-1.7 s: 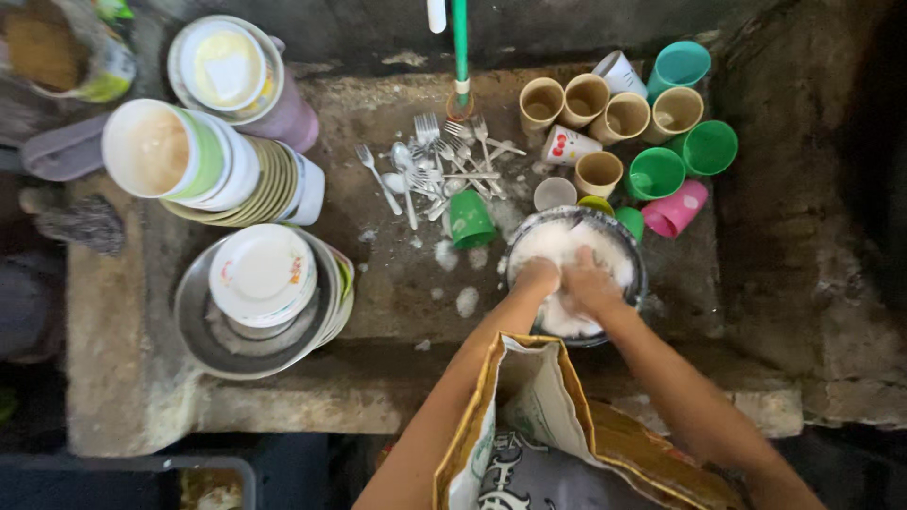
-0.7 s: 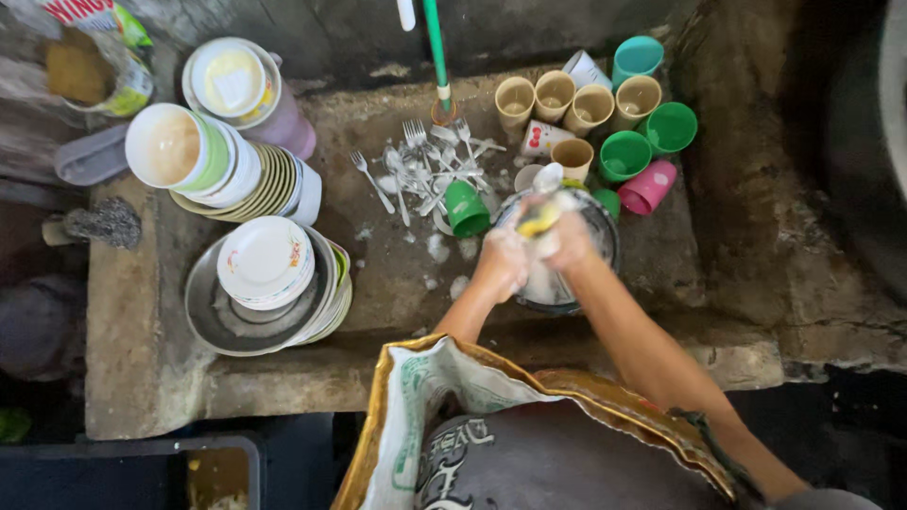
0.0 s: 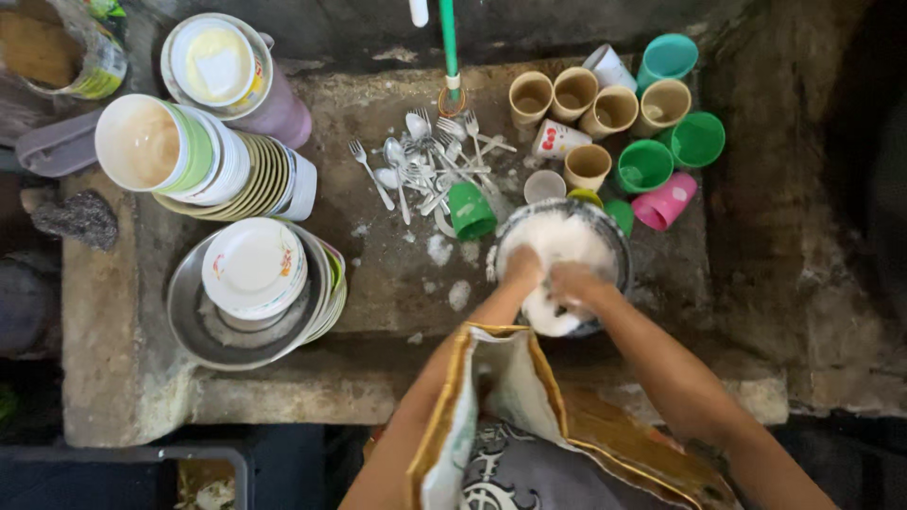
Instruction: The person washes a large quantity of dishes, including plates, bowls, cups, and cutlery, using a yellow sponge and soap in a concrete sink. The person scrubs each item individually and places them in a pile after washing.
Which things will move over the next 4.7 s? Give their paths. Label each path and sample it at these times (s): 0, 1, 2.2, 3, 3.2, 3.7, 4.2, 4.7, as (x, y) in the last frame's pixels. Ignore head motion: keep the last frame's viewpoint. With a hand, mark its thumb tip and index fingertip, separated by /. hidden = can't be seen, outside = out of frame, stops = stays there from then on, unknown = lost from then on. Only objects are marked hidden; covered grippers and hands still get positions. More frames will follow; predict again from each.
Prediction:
yellow sponge: hidden (571, 218) (562, 252) (608, 213) (549, 187) (523, 209) (534, 206) (554, 154)
small bunch of metal cutlery: hidden (533, 244) (535, 254) (534, 253) (533, 233) (520, 240) (508, 230) (538, 211)
left hand: (545, 258)/(537, 265) (535, 253)/(537, 257) (527, 259)/(521, 261) (536, 257)/(525, 265) (543, 249)/(534, 250) (521, 243)/(525, 240) (496, 223)/(492, 203) (521, 239)/(523, 243)
right hand: (552, 284)/(563, 279) (576, 195)/(561, 200) (561, 223)/(560, 206) (580, 192)/(577, 191) (554, 196)/(565, 193) (512, 170)/(514, 175) (526, 221)/(538, 222) (567, 157)/(572, 158)

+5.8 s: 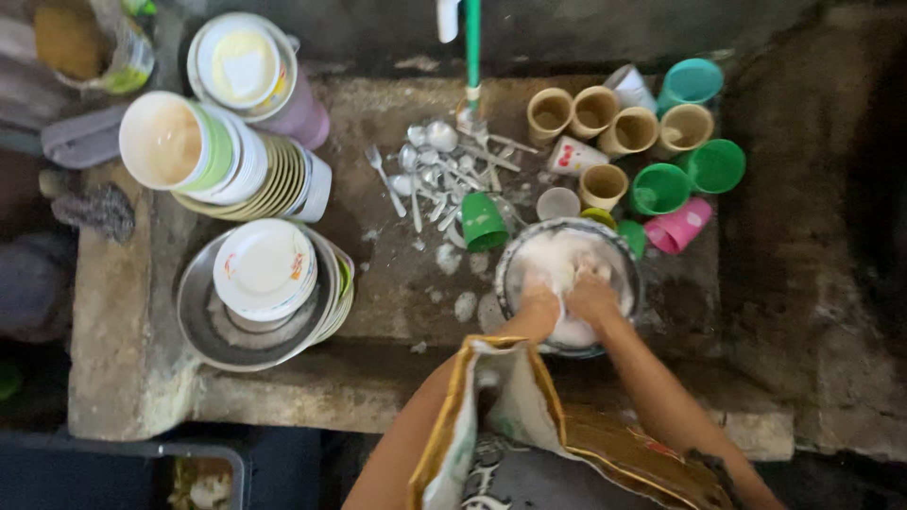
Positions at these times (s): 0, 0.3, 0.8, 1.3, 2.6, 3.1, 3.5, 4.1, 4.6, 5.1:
yellow sponge: (585, 261) (588, 281) (573, 243) (586, 239) (573, 202) (577, 224) (580, 241) (584, 265) (563, 248) (574, 235)
green plastic cup: (483, 221) (483, 221) (483, 221) (483, 221) (483, 221) (475, 226) (547, 176) (658, 263) stops
bunch of metal spoons: hidden hidden (540, 266) (532, 284) (523, 240) (420, 239) (451, 226) (518, 267) (522, 264) (527, 266)
left hand: (550, 293)/(548, 290) (536, 287)/(535, 281) (539, 288)/(527, 290) (544, 297)/(548, 290) (524, 272)/(519, 270) (425, 243)/(436, 241) (469, 240)/(473, 240) (540, 272)/(538, 276) (539, 269)/(532, 270) (543, 272)/(535, 277)
right hand: (569, 287)/(575, 276) (590, 260)/(586, 247) (568, 228)/(569, 220) (569, 236)/(570, 230) (584, 178)/(586, 172) (490, 218)/(482, 184) (581, 187)/(589, 183) (611, 252)/(626, 242) (555, 243)/(556, 236) (572, 216)/(565, 218)

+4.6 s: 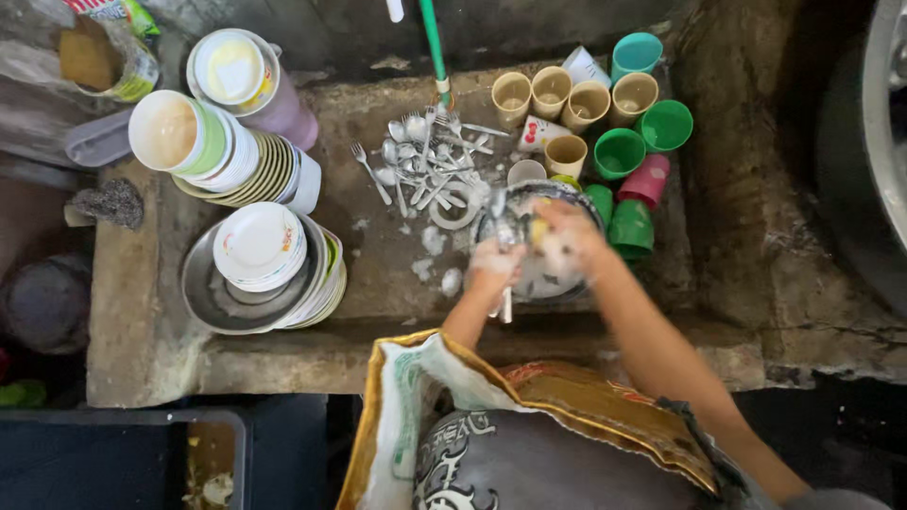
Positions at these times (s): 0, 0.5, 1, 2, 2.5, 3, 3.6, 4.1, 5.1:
yellow sponge: (540, 227) (548, 212) (528, 215) (537, 207) (540, 206) (547, 200) (525, 212) (557, 205) (564, 214)
bunch of metal spoons: (503, 246) (507, 247) (492, 237) (512, 236) (511, 247) (511, 222) (507, 219) (515, 227) (527, 248)
left hand: (519, 250)/(513, 252) (522, 251)/(516, 257) (512, 252)/(504, 251) (528, 243)/(526, 246) (523, 248)/(523, 243) (523, 239)/(514, 238) (525, 227)/(521, 227) (534, 236)/(527, 240) (540, 258)/(542, 271)
right hand: (531, 222)/(533, 216) (543, 194)/(538, 197) (531, 211)/(519, 208) (542, 214)/(539, 208) (537, 215)/(531, 185) (542, 204)/(545, 189) (532, 198)/(541, 189) (530, 216)/(536, 209) (561, 199)/(553, 192)

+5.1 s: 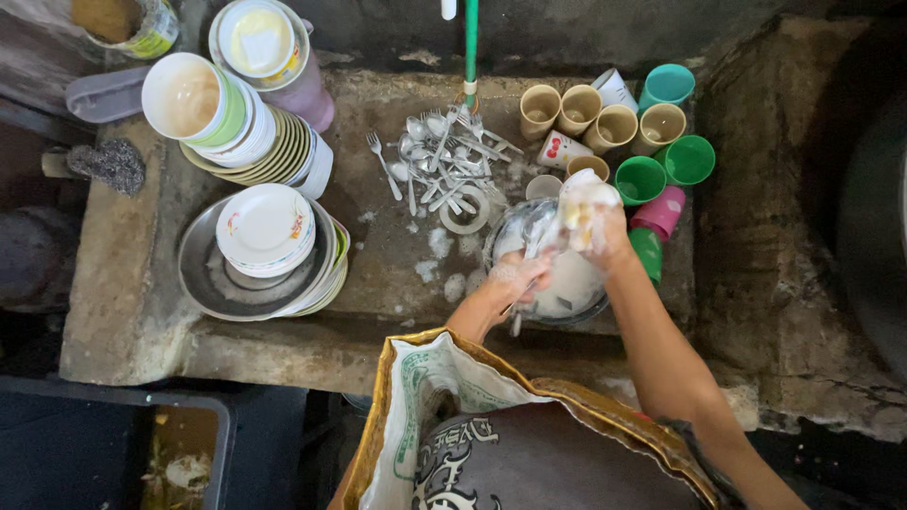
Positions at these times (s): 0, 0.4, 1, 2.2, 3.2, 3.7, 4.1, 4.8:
yellow sponge: (575, 215) (572, 224) (546, 201) (480, 188) (538, 169) (528, 182) (498, 194) (575, 283)
bunch of metal spoons: (534, 245) (536, 251) (516, 223) (440, 189) (528, 215) (519, 211) hidden hidden
left hand: (547, 257)/(547, 270) (543, 268)/(542, 251) (534, 246)/(535, 253) (445, 204)/(456, 201) (532, 242)/(533, 239) (527, 228)/(532, 233) (547, 280)/(543, 268) (542, 275)/(540, 271)
right hand: (574, 200)/(566, 192) (563, 211)/(562, 195) (538, 210)/(550, 189) (486, 171)/(484, 162) (535, 155)/(536, 148) (517, 169)/(508, 170) (498, 187)/(508, 180) (564, 265)/(563, 262)

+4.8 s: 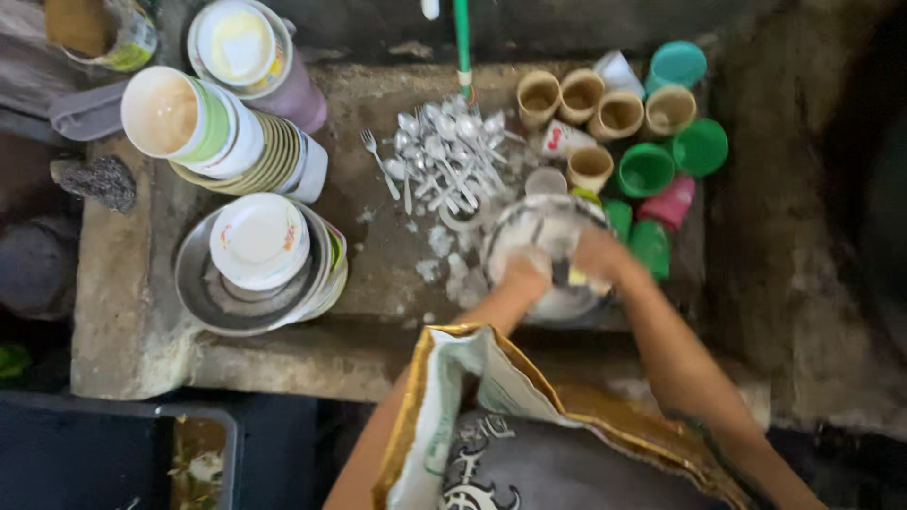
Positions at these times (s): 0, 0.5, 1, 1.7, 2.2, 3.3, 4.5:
yellow sponge: (580, 275) (570, 227) (563, 256) (567, 241) (575, 200) (547, 168) (484, 191)
bunch of metal spoons and forks: hidden (549, 245) (509, 234) (522, 188) (517, 221) (498, 193) (480, 210)
left hand: (545, 267)/(543, 263) (547, 259)/(543, 260) (531, 225)/(524, 239) (521, 207)/(507, 204) (524, 221)/(527, 243) (515, 213)/(512, 230) (495, 218)/(502, 223)
right hand: (568, 257)/(567, 253) (577, 195)/(575, 195) (540, 227)/(536, 223) (544, 219)/(546, 218) (593, 153)/(583, 153) (532, 138)/(527, 130) (480, 163)/(483, 161)

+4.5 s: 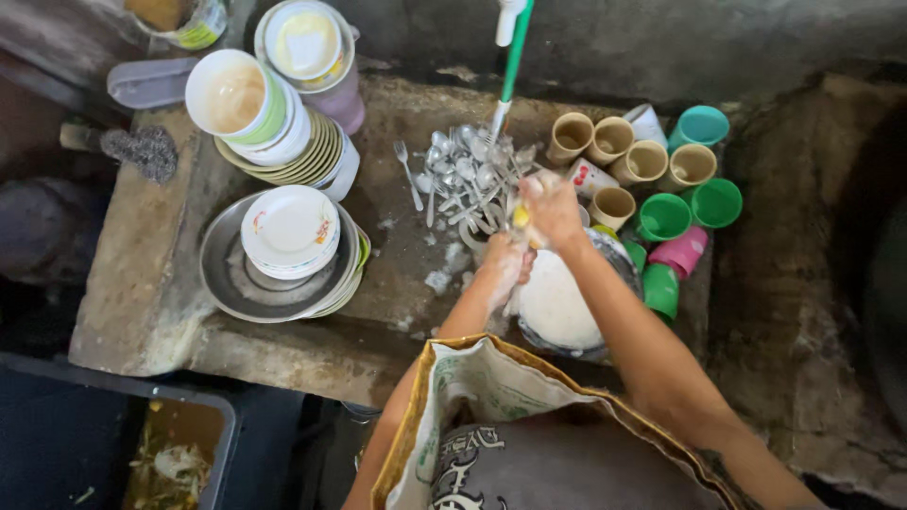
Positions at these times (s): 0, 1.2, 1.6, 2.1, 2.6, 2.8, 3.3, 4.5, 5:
yellow sponge: (523, 214) (533, 189) (562, 200) (588, 202) (609, 204) (568, 217) (600, 204) (546, 174) (667, 230)
bunch of metal spoons and forks: (516, 231) (505, 227) (546, 232) (543, 239) (565, 241) (555, 251) (584, 184) hidden hidden
left hand: (529, 241)/(535, 247) (509, 240)/(516, 245) (537, 235)/(547, 253) (548, 262)/(551, 260) (563, 260)/(558, 269) (567, 264)/(565, 276) (565, 233)/(568, 241) (557, 250)/(561, 250) (585, 241)/(583, 242)
right hand: (524, 187)/(525, 186) (532, 186)/(531, 180) (544, 197)/(539, 184) (556, 286)/(559, 279) (584, 212)/(598, 198) (572, 214)/(583, 198) (619, 203)/(615, 197) (527, 186)/(535, 174) (646, 220)/(656, 215)

